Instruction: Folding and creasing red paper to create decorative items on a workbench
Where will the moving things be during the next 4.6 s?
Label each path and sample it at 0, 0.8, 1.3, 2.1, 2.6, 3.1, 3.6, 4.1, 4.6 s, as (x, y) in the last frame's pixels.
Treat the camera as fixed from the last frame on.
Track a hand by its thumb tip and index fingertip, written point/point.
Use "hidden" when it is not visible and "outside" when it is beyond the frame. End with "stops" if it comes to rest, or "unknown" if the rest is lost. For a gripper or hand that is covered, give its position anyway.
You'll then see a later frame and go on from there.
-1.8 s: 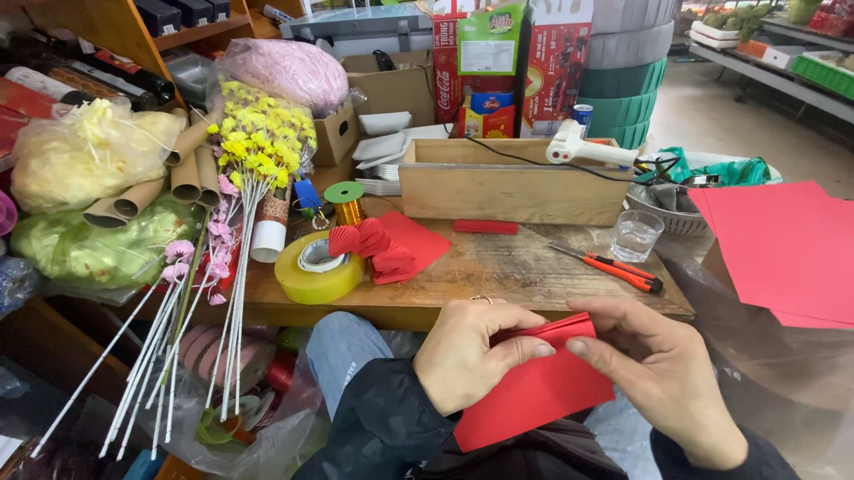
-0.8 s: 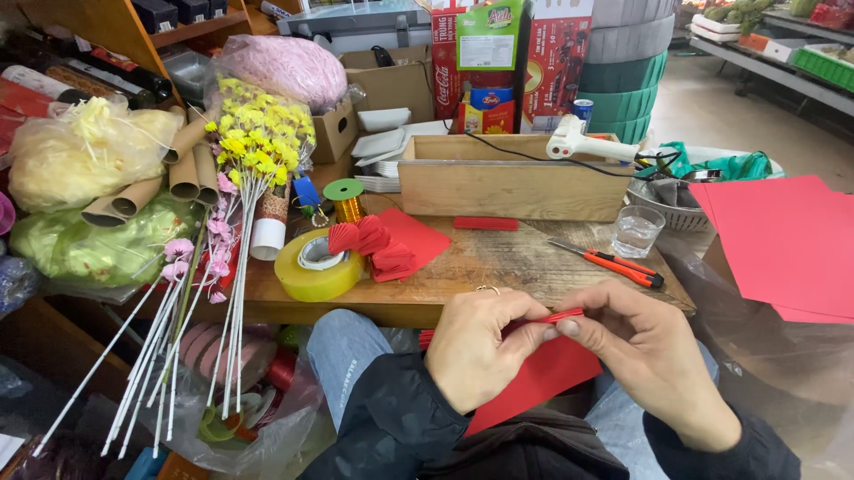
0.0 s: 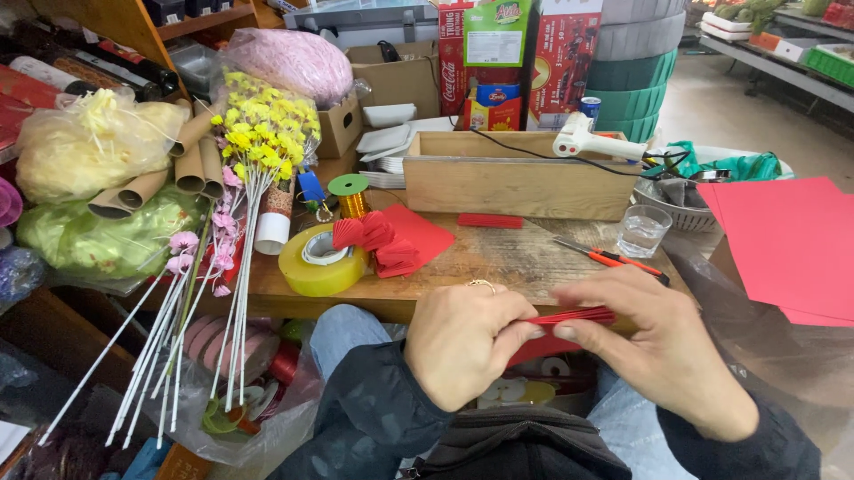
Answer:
pleated red paper sheet: (547, 333) (529, 349) (532, 369) (541, 383) (517, 343) (549, 347) (525, 249) (530, 269) (550, 303)
left hand: (537, 325)/(533, 322) (530, 327)/(518, 270) (534, 315)/(522, 296) (553, 331)/(533, 318) (494, 277)/(483, 280) (481, 348)/(481, 260) (496, 279)/(496, 258) (513, 320)/(507, 306) (525, 336)/(518, 316)
right hand: (560, 331)/(555, 296) (545, 333)/(543, 325) (540, 333)/(530, 324) (546, 331)/(539, 341) (597, 349)/(593, 353) (644, 327)/(645, 317) (611, 313)/(612, 286) (582, 305)/(585, 316) (580, 337)/(582, 325)

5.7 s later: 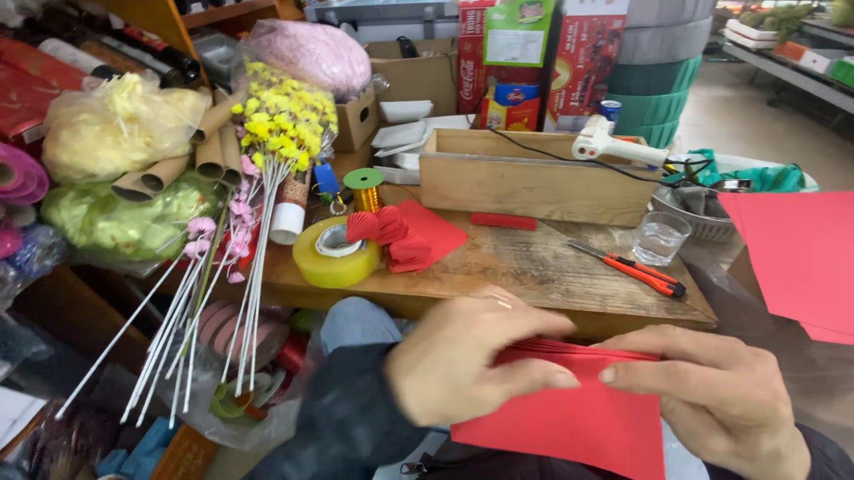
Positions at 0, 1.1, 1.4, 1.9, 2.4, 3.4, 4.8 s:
pleated red paper sheet: (567, 404) (559, 372) (577, 367) (583, 368) (566, 350) (553, 333) (546, 386)
left hand: (572, 385)/(572, 327) (564, 338)/(575, 323) (550, 351)/(564, 331) (555, 358)/(564, 343) (567, 349)/(572, 335) (488, 323)/(486, 322) (550, 317)/(562, 298)
right hand: (664, 365)/(607, 379) (579, 344)/(575, 325) (567, 363)/(567, 331) (562, 376)/(573, 336) (577, 359)/(578, 341) (635, 336)/(628, 310) (553, 336)/(548, 346)

